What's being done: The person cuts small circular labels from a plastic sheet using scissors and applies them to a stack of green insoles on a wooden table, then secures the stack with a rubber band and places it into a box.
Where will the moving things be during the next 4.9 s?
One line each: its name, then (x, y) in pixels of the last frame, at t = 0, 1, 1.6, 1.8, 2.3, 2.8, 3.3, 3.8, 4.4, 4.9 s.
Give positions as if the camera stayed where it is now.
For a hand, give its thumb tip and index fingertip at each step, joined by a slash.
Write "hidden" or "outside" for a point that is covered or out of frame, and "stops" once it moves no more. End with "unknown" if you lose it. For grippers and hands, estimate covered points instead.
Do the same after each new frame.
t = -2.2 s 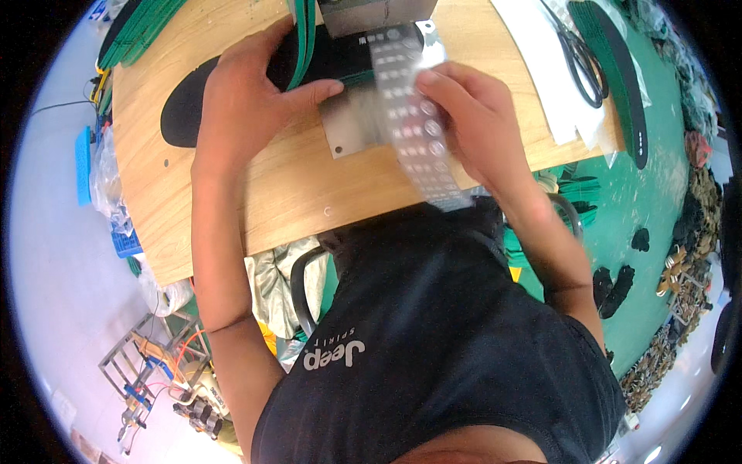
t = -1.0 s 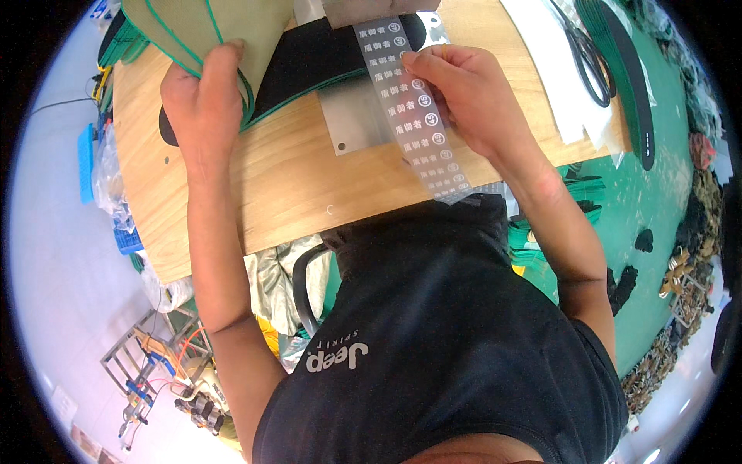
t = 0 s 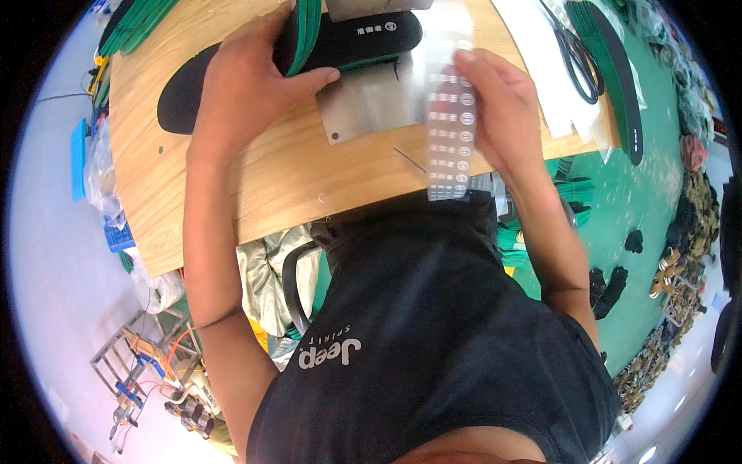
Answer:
stack of green and black insoles: (296, 52) (256, 66) (258, 67) (277, 66) (279, 57) (248, 70) (249, 69) (277, 66) (277, 57) (239, 76)
clear plastic label strip: (451, 114) (407, 111) (404, 111) (410, 121) (437, 119) (405, 109) (403, 108) (409, 120) (456, 114) (397, 111)
left hand: (325, 71)/(296, 23) (228, 35)/(237, 38) (230, 31)/(232, 46) (280, 43)/(266, 42) (309, 76)/(281, 44) (225, 41)/(221, 44) (222, 43)/(218, 50) (272, 51)/(258, 39) (305, 75)/(282, 37) (215, 47)/(203, 45)
right hand: (459, 56)/(441, 71) (399, 58)/(394, 76) (393, 59)/(389, 77) (393, 57)/(391, 79) (436, 63)/(425, 78) (395, 55)/(391, 74) (391, 58)/(390, 81) (391, 55)/(389, 78) (473, 70)/(457, 80) (392, 46)/(386, 67)

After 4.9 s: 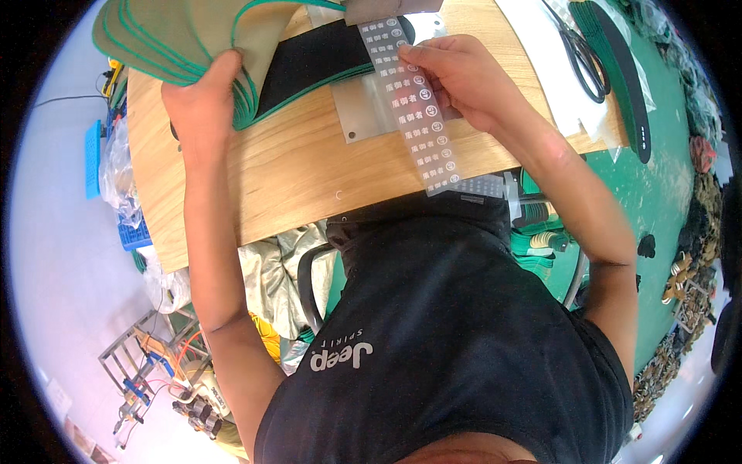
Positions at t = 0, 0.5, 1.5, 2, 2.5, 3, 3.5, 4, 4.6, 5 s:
stack of green and black insoles: (261, 75) (261, 83) (295, 63) (292, 63) (305, 60) (305, 58) (300, 64) (300, 63) (268, 75) (253, 91)
clear plastic label strip: (413, 111) (417, 113) (418, 124) (411, 116) (416, 122) (416, 125) (441, 112) (486, 92) (498, 56) (498, 56)
left hand: (238, 47)/(225, 45) (238, 50)/(225, 42) (315, 81)/(289, 49) (313, 85)/(292, 64) (309, 86)/(287, 27) (310, 85)/(288, 24) (307, 90)/(283, 33) (308, 90)/(286, 31) (273, 94)/(260, 80) (272, 96)/(259, 80)
right hand: (406, 49)/(402, 69) (405, 60)/(408, 79) (404, 55)/(403, 75) (406, 61)/(413, 86) (406, 66)/(414, 91) (408, 65)/(412, 93) (448, 52)/(439, 60) (507, 11)/(494, 18) (432, 100)/(419, 83) (397, 112)/(391, 102)

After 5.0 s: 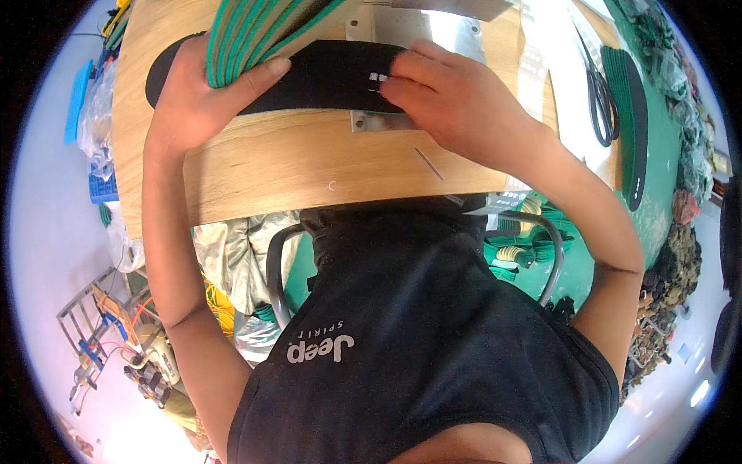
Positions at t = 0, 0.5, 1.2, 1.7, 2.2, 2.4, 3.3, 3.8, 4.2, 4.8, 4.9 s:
stack of green and black insoles: (261, 52) (257, 54) (259, 81) (274, 72) (274, 83) stops
left hand: (281, 62)/(269, 41) (271, 70)/(258, 32) (269, 56)/(259, 18) (250, 63)/(244, 38) (252, 72)/(246, 39) (246, 73)/(239, 42) (248, 69)/(245, 37) (250, 72)/(246, 45) (239, 71)/(234, 49) (242, 70)/(235, 46) (245, 67)/(238, 42)
right hand: (412, 108)/(408, 96) (400, 112)/(389, 98) (422, 110)/(410, 98) (442, 131)/(434, 118) (392, 133)/(382, 97) (398, 132)/(395, 104) (412, 115)/(394, 99) (442, 137)/(424, 113) (415, 132)/(404, 111) (416, 136)/(411, 113) (410, 136)/(407, 110)

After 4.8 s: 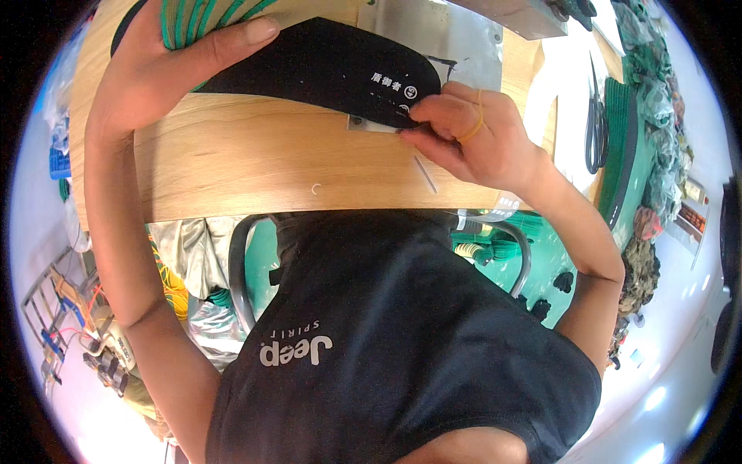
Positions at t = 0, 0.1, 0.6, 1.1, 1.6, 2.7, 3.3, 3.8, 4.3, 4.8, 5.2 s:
left hand: (223, 39)/(219, 9) (227, 36)/(223, 4) (228, 42)/(224, 14) (235, 44)/(232, 10) (239, 56)/(232, 18) (236, 55)/(228, 20) (230, 57)/(223, 26) (236, 54)/(231, 16) (240, 56)/(239, 13) (234, 59)/(231, 23) (226, 60)/(220, 24)
right hand: (412, 140)/(413, 115) (406, 140)/(408, 111) (409, 136)/(411, 109) (414, 137)/(410, 109) (409, 136)/(403, 107) (421, 147)/(421, 120) (412, 138)/(408, 111) (395, 127)/(397, 116) (407, 117)/(383, 101) (442, 132)/(431, 116) (428, 151)/(435, 119)

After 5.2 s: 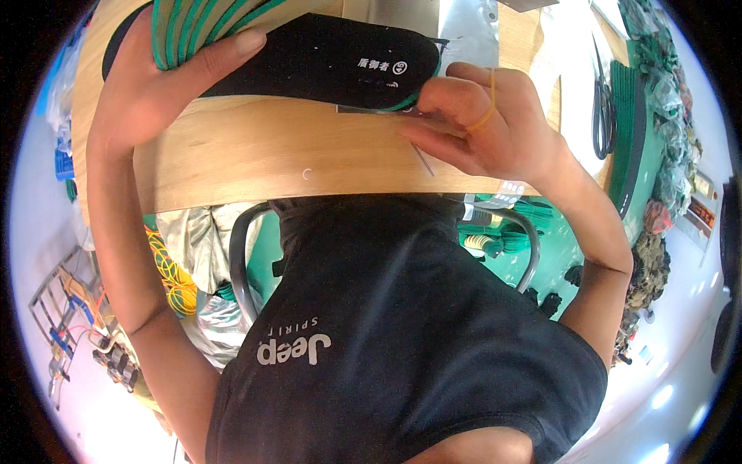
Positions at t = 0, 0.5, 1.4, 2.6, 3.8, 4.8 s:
stack of green and black insoles: (257, 58) (257, 61) (261, 62) (260, 59) (263, 56) outside
left hand: (217, 51)/(211, 18) (217, 52)/(213, 19) (217, 54)/(214, 20) (223, 49)/(217, 17) (235, 41)/(231, 7) outside
right hand: (425, 132)/(429, 98) (409, 126)/(403, 96) (409, 127)/(407, 100) (408, 124)/(408, 97) (413, 118)/(410, 93) (375, 100)/(365, 66)

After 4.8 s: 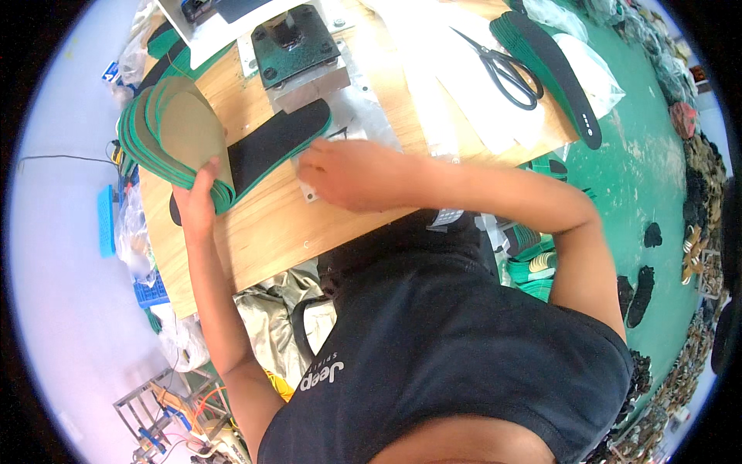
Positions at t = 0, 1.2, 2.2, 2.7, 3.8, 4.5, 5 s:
stack of green and black insoles: (226, 162) (254, 132) (255, 143) stops
clear plastic label strip: (438, 128) (404, 115) (376, 184) (398, 164) (437, 192) (489, 201) (444, 194)
black scissors: (503, 70) (503, 70) (499, 70) (515, 191) (506, 206) (560, 140) (494, 83)
left hand: (210, 161)/(197, 137) (266, 127)/(199, 102) (366, 166)/(377, 156) (392, 130)/(387, 104) (451, 171)/(430, 104) (489, 201)/(497, 175) (420, 181)/(398, 131)
right hand: (326, 188)/(309, 173) (391, 68)/(385, 64) (508, 67)/(507, 47) (536, 226)/(503, 180) (506, 250)/(494, 196) (539, 156)/(550, 120) (441, 204)/(437, 167)

